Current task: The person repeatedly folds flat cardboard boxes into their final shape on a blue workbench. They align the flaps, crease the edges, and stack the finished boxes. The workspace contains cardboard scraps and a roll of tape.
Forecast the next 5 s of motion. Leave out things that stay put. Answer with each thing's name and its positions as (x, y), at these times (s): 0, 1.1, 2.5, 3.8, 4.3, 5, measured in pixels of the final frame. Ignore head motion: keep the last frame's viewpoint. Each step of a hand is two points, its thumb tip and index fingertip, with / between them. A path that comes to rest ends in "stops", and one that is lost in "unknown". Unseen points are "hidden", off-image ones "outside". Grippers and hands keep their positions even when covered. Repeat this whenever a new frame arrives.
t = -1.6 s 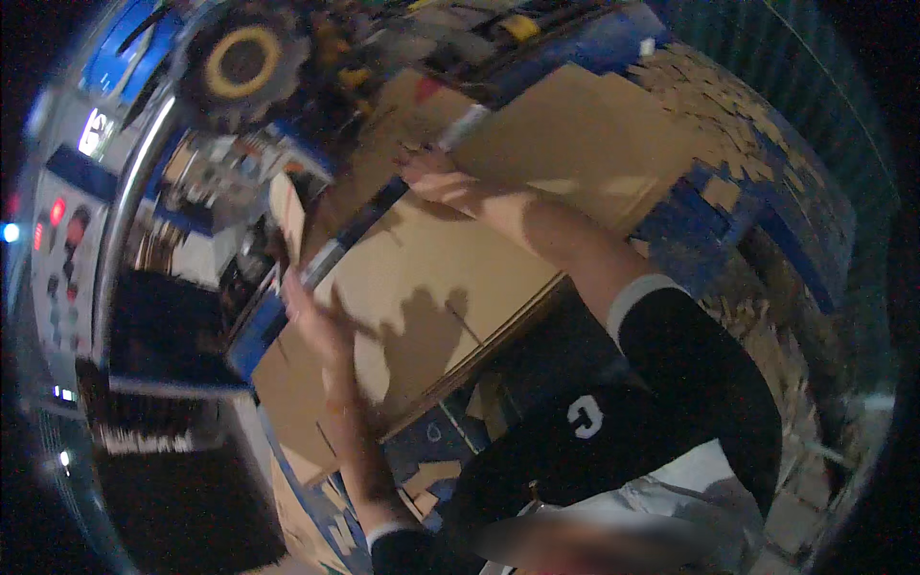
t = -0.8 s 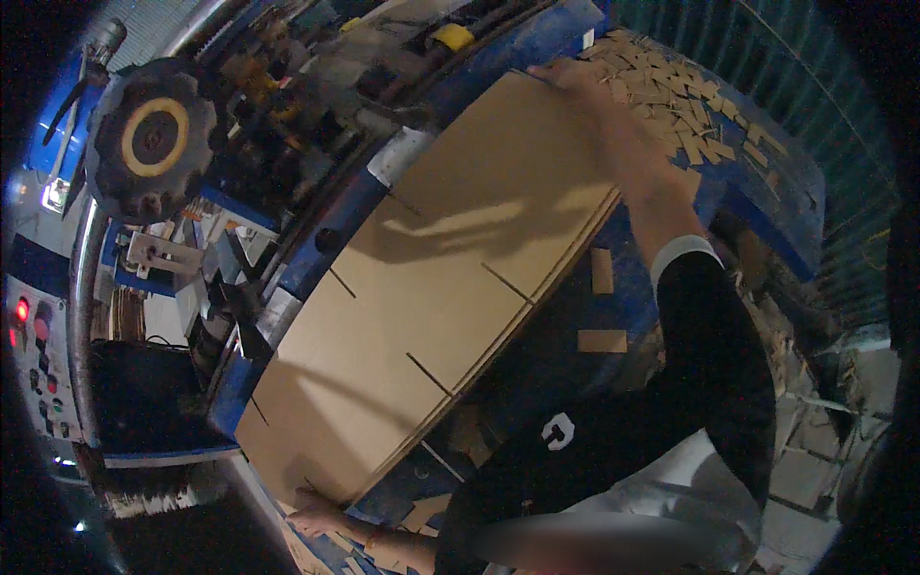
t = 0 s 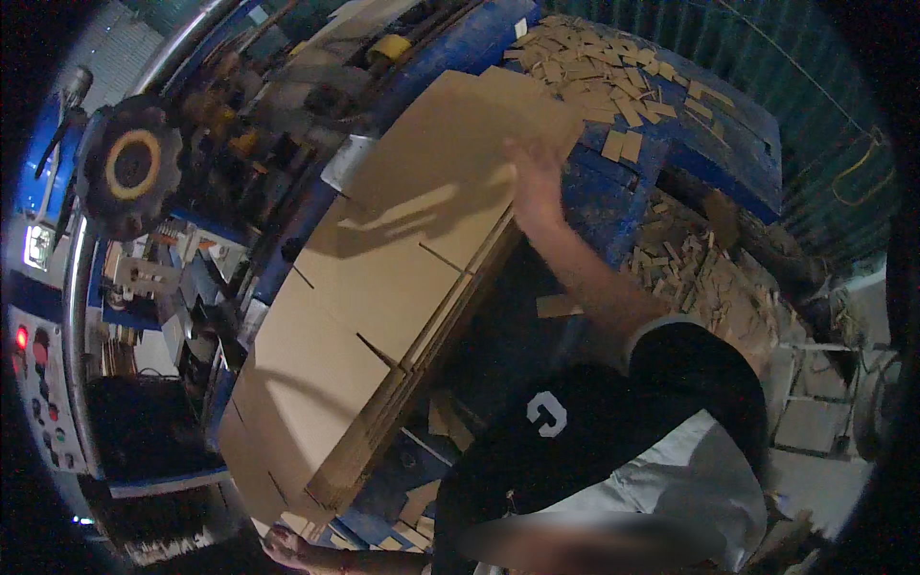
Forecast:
printed cardboard box blank: (381, 273) (397, 334) hidden hidden hidden hidden
printed cardboard box blank: hidden (287, 448) (326, 363) (372, 346) (373, 313) (265, 226)
left hand: (265, 537)/(258, 527) (378, 456)/(348, 430) (329, 471)/(314, 509) (321, 463)/(291, 462) (365, 407)/(346, 379) (278, 396)/(246, 417)
right hand: (521, 134)/(537, 117) (504, 328)/(463, 328) (516, 132)/(529, 108) (508, 335)/(476, 326) (464, 303)/(444, 305) (346, 224)/(332, 206)

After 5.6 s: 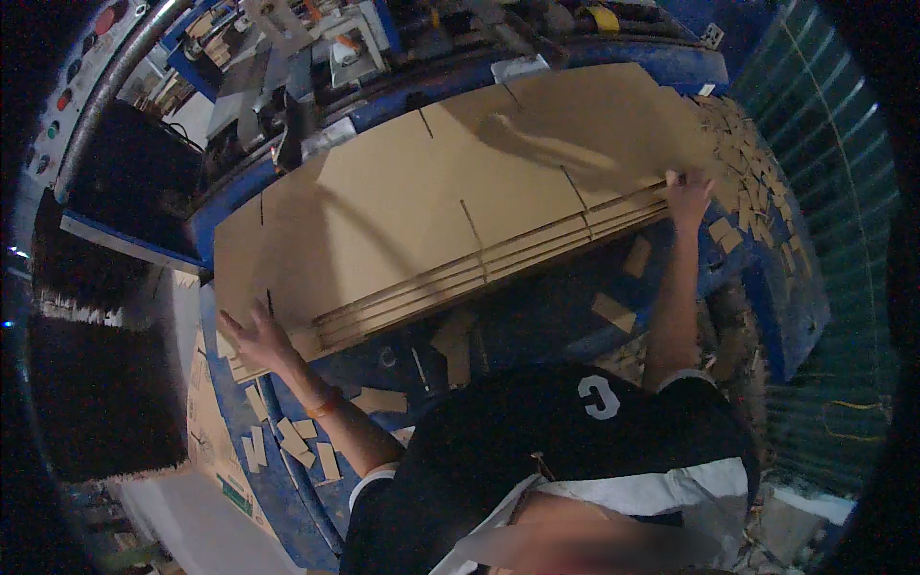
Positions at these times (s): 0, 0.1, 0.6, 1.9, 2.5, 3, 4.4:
printed cardboard box blank: (446, 194) (444, 185) (431, 220) (445, 40) hidden hidden hidden
printed cardboard box blank: hidden hidden (656, 145) (656, 145) (457, 191) (458, 214) (427, 111)
left hand: (250, 297)/(215, 311) (224, 318)/(202, 329) (295, 329)/(286, 309) (279, 231)/(226, 231) (195, 328)/(177, 333) (251, 342)/(243, 327) (314, 155)/(296, 128)
right hand: (666, 170)/(693, 165) (672, 155)/(699, 153) (591, 251)/(572, 225) (470, 115)/(484, 80) (648, 161)/(685, 154) (662, 207)/(683, 169) (459, 116)/(453, 88)

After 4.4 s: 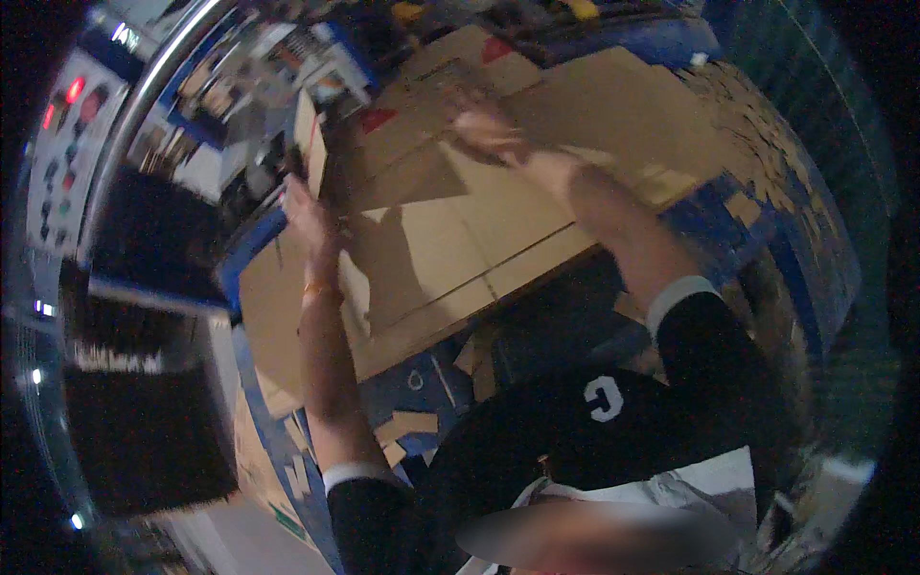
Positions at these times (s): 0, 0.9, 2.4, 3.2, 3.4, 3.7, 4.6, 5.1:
printed cardboard box blank: (460, 237) (468, 186) (483, 236) (464, 207) (459, 202) (473, 201) (417, 124) (402, 120)
left hand: (318, 196)/(296, 173) (228, 389)/(228, 378) (406, 347)/(415, 309) (341, 243)/(340, 244) (341, 234)/(350, 237) (350, 234)/(349, 233) (337, 188)/(329, 151) (354, 214)/(328, 183)
right hand: (450, 134)/(439, 107) (673, 86)/(692, 81) (557, 294)/(530, 268) (418, 194)/(424, 205) (415, 199)/(422, 206) (442, 210)/(445, 191) (547, 117)/(540, 96) (561, 133)/(561, 108)

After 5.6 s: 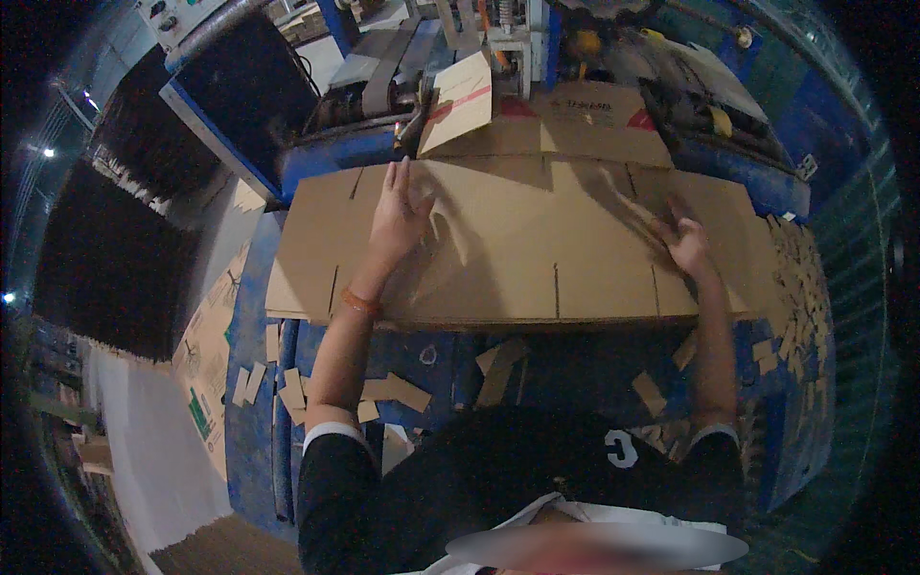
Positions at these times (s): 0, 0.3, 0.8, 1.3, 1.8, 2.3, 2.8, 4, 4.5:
printed cardboard box blank: (517, 244) (517, 244) (511, 233) (579, 217) (548, 259) (569, 268) (551, 160) hidden hidden
printed cardboard box blank: hidden hidden hidden (526, 297) (526, 297) (526, 297) (526, 297) (513, 198) (553, 271)
left hand: (435, 195)/(407, 154) (351, 244)/(307, 243) (349, 268)/(311, 254) (267, 236)/(241, 233) (349, 286)/(338, 269) (445, 317)/(471, 290) (446, 178)/(458, 141) (271, 234)/(270, 226) (437, 321)/(463, 287)
right hand: (648, 220)/(663, 194) (608, 180)/(621, 151) (730, 295)/(754, 290) (744, 278)/(767, 282) (642, 348)/(634, 326) (603, 356)/(590, 337) (577, 210)/(570, 185) (770, 243)/(781, 241) (602, 353)/(590, 337)

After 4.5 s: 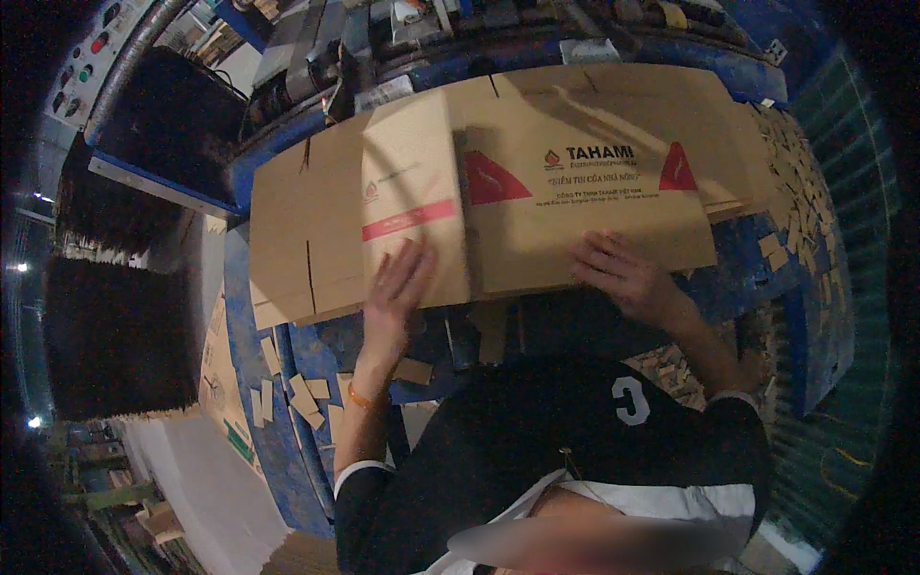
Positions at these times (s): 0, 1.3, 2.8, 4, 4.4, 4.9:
printed cardboard box blank: (306, 230) (461, 171) (521, 201) hidden hidden hidden
printed cardboard box blank: hidden hidden (305, 235) (465, 169) (461, 166) (451, 150)
left hand: (412, 287)/(426, 246) (298, 263)/(254, 295) (429, 278)/(447, 244) (303, 266)/(265, 278) (300, 264)/(264, 277) (266, 248)/(251, 243)
right hand: (596, 280)/(579, 265) (686, 156)/(705, 145) (606, 282)/(581, 268) (668, 173)/(682, 151) (700, 184)/(723, 177) (761, 141)/(775, 139)

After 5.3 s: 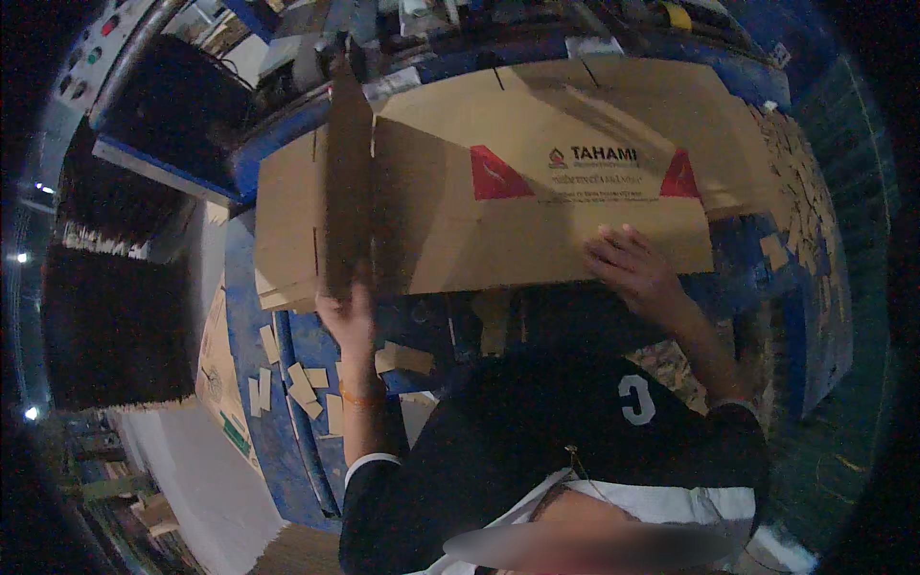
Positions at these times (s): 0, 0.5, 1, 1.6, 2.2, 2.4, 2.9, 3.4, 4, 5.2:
printed cardboard box blank: (510, 201) (529, 188) (527, 157) (514, 155) (544, 149) (541, 143) (496, 40) (484, 42) (484, 42) hidden
printed cardboard box blank: (287, 223) (287, 223) (287, 223) (287, 223) (287, 223) (287, 223) (287, 223) (496, 164) (482, 103) (549, 186)
left hand: (363, 268)/(353, 244) (423, 265)/(434, 225) (437, 242)/(432, 205) (376, 145)/(381, 155) (435, 218)/(407, 161) (407, 215)/(405, 162) (378, 96)/(356, 63) (317, 255)/(275, 262) (208, 228)/(198, 230) (451, 265)/(474, 229)
right hand: (617, 276)/(599, 257) (600, 262)/(584, 237) (457, 133)/(466, 153) (460, 136)/(461, 150) (644, 235)/(655, 188) (647, 218)/(651, 181) (594, 86)/(593, 68) (720, 181)/(739, 168) (719, 113)/(764, 110) (602, 258)/(592, 238)

